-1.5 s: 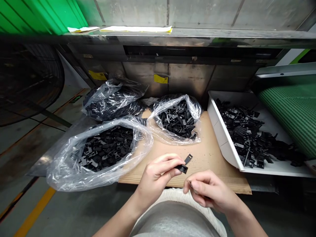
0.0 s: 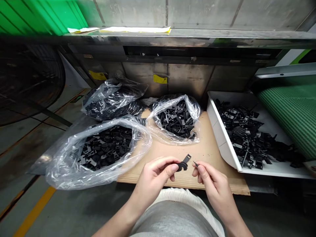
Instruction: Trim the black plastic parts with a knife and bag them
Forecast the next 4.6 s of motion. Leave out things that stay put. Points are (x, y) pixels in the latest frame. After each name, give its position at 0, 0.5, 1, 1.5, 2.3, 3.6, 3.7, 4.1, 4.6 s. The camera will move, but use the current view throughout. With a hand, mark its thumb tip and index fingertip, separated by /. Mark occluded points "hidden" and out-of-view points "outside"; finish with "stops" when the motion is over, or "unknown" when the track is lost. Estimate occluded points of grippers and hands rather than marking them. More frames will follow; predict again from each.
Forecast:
metal trimming knife: (197, 165) (196, 175) (197, 176) (201, 178) (197, 179) (208, 173) (205, 173) (198, 165) (194, 166)
curved black plastic clip: (181, 166) (183, 178) (183, 177) (184, 178) (177, 175) hidden hidden hidden hidden
flat slotted black plastic piece: (187, 159) (187, 159) (187, 159) (187, 159) (187, 159) (181, 166) (181, 169) (181, 163) (183, 160)
left hand: (179, 168)/(181, 162) (180, 178)/(188, 175) (179, 176)/(189, 175) (180, 177)/(190, 175) (178, 179)/(182, 172) (179, 170)/(185, 164) (179, 173)/(183, 168) (179, 169)/(186, 163) (180, 167)/(186, 160)
right hand: (201, 169)/(193, 170) (197, 174)/(199, 191) (194, 174)/(199, 190) (193, 174)/(205, 192) (187, 176)/(185, 177) (197, 174)/(192, 163) (193, 175)/(189, 165) (193, 174)/(189, 156) (198, 174)/(192, 164)

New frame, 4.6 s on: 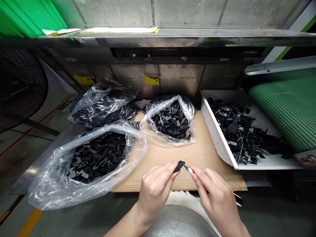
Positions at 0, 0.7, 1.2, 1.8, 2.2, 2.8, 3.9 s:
metal trimming knife: (191, 170) (195, 172) (177, 177) (156, 188) (176, 173) (185, 165) (183, 161)
flat slotted black plastic piece: (179, 166) (177, 174) (156, 169) (143, 168) (149, 170) (172, 175) (175, 171)
left hand: (176, 173)/(182, 166) (173, 179)/(181, 175) (157, 171)/(158, 163) (146, 168)/(150, 164) (154, 164)/(159, 171) (168, 174)/(176, 174) (170, 170)/(178, 168)
right hand: (195, 179)/(189, 168) (190, 172)/(185, 163) (161, 176)/(163, 167) (151, 183)/(150, 169) (177, 181)/(172, 170) (191, 174)/(184, 169) (188, 168)/(182, 167)

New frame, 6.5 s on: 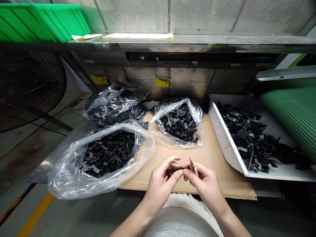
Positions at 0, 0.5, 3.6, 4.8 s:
metal trimming knife: (195, 169) (206, 178) hidden (277, 197)
flat slotted black plastic piece: (175, 171) (184, 178) hidden hidden
branched black plastic runner: hidden hidden (228, 122) (238, 174)
left hand: (183, 173)/(183, 161) (188, 185)/(189, 176) (167, 160)/(170, 158) unknown
right hand: (184, 172)/(181, 168) (196, 169)/(192, 169) (253, 111)/(243, 108) (266, 185)/(258, 180)

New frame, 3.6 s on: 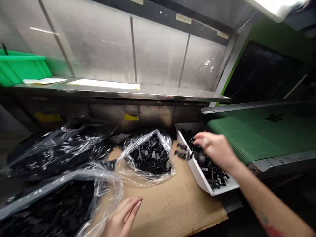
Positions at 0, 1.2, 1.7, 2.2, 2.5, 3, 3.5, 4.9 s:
metal trimming knife: hidden (233, 210) (220, 207) (208, 205) (173, 213) (181, 193) (170, 210) (171, 209)
branched black plastic runner: (187, 151) (206, 199) hidden hidden hidden hidden hidden hidden
curved black plastic clip: hidden hidden hidden (170, 193) (157, 205) (157, 212) (158, 211) (156, 210)
right hand: (198, 141)/(193, 140) (224, 201)/(220, 198) unknown

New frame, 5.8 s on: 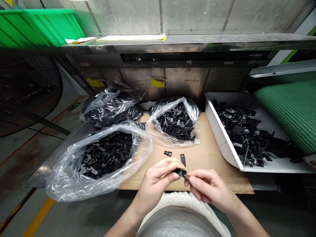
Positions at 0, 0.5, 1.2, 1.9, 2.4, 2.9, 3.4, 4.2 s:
metal trimming knife: (189, 178) (194, 173) (199, 161) (209, 176) (208, 167) (199, 172) (199, 174) (192, 191)
curved black plastic clip: (180, 172) (178, 168) (186, 176) (184, 166) (182, 165) (185, 168) (184, 169) (184, 189)
left hand: (180, 173)/(187, 171) (180, 170)/(185, 169) (186, 174)/(191, 176) (186, 170)/(188, 164) (180, 167)/(186, 160) (185, 172)/(188, 164) (184, 174)/(188, 166) (185, 171)/(183, 191)
right hand: (188, 181)/(186, 196) (198, 178)/(187, 168) (199, 167)/(194, 163) (197, 169)/(194, 170) (206, 171)/(200, 160) (203, 175)/(194, 175) (202, 180)/(193, 175) (194, 193)/(194, 194)

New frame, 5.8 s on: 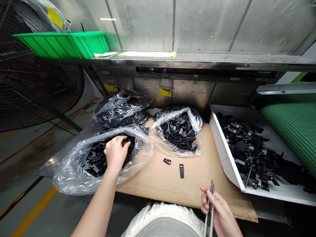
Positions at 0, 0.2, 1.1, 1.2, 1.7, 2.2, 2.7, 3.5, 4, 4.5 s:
metal trimming knife: (210, 205) (206, 202) (191, 182) (191, 181) (195, 180) (190, 181) (196, 172) (187, 178) (184, 182) (197, 198)
curved black plastic clip: (167, 161) (167, 161) (181, 172) (182, 173) (182, 176) (180, 176) (181, 170) (172, 170) (174, 174) (176, 176)
left hand: (133, 140)/(134, 137) (158, 155)/(160, 154) (184, 178)/(187, 173) (183, 179)/(187, 174) (183, 182)/(187, 175) (183, 181)/(187, 178) (184, 176)/(187, 172) (175, 174)/(178, 171) (177, 178)/(182, 176) (177, 180)/(183, 178)
right hand: (209, 190)/(202, 189) (203, 187)/(195, 186) (194, 188)/(185, 181) (193, 186)/(185, 181) (198, 181)/(191, 181) (189, 182)/(185, 193) (189, 172)/(189, 177) (190, 184)/(184, 177) (185, 185)/(178, 188) (193, 188)/(187, 201)

